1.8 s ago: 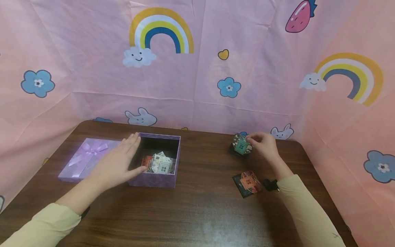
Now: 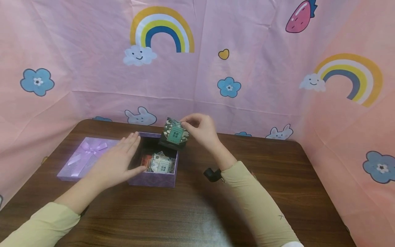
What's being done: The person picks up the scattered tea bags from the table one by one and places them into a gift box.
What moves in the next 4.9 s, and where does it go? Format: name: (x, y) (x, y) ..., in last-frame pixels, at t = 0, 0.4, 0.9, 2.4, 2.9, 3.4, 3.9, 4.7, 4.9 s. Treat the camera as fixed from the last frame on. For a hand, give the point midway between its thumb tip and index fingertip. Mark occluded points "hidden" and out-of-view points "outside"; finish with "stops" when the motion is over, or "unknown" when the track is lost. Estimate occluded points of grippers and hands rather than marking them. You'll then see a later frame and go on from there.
green floral tea bag: (175, 134) (163, 142) (159, 153) (162, 161) stops
right hand: (175, 123) (163, 130) (157, 142) (157, 148) (165, 143) (185, 141) (211, 148) (238, 158) (243, 161)

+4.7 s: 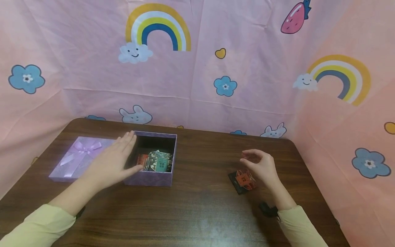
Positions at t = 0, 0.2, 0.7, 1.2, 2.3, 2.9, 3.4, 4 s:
orange and black tea bag: (243, 180) (243, 180) (243, 180) (244, 180) (243, 178) (242, 172) (236, 164) (226, 149)
right hand: (235, 156) (240, 159) (243, 169) (243, 174) (242, 178) (244, 172) (240, 160) (230, 143)

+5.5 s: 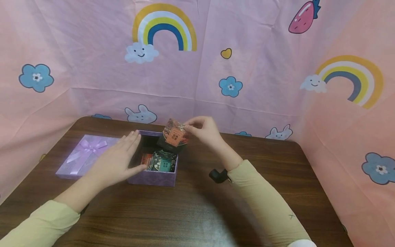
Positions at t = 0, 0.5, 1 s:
orange and black tea bag: (173, 137) (161, 146) (158, 155)
right hand: (179, 127) (165, 135) (161, 144)

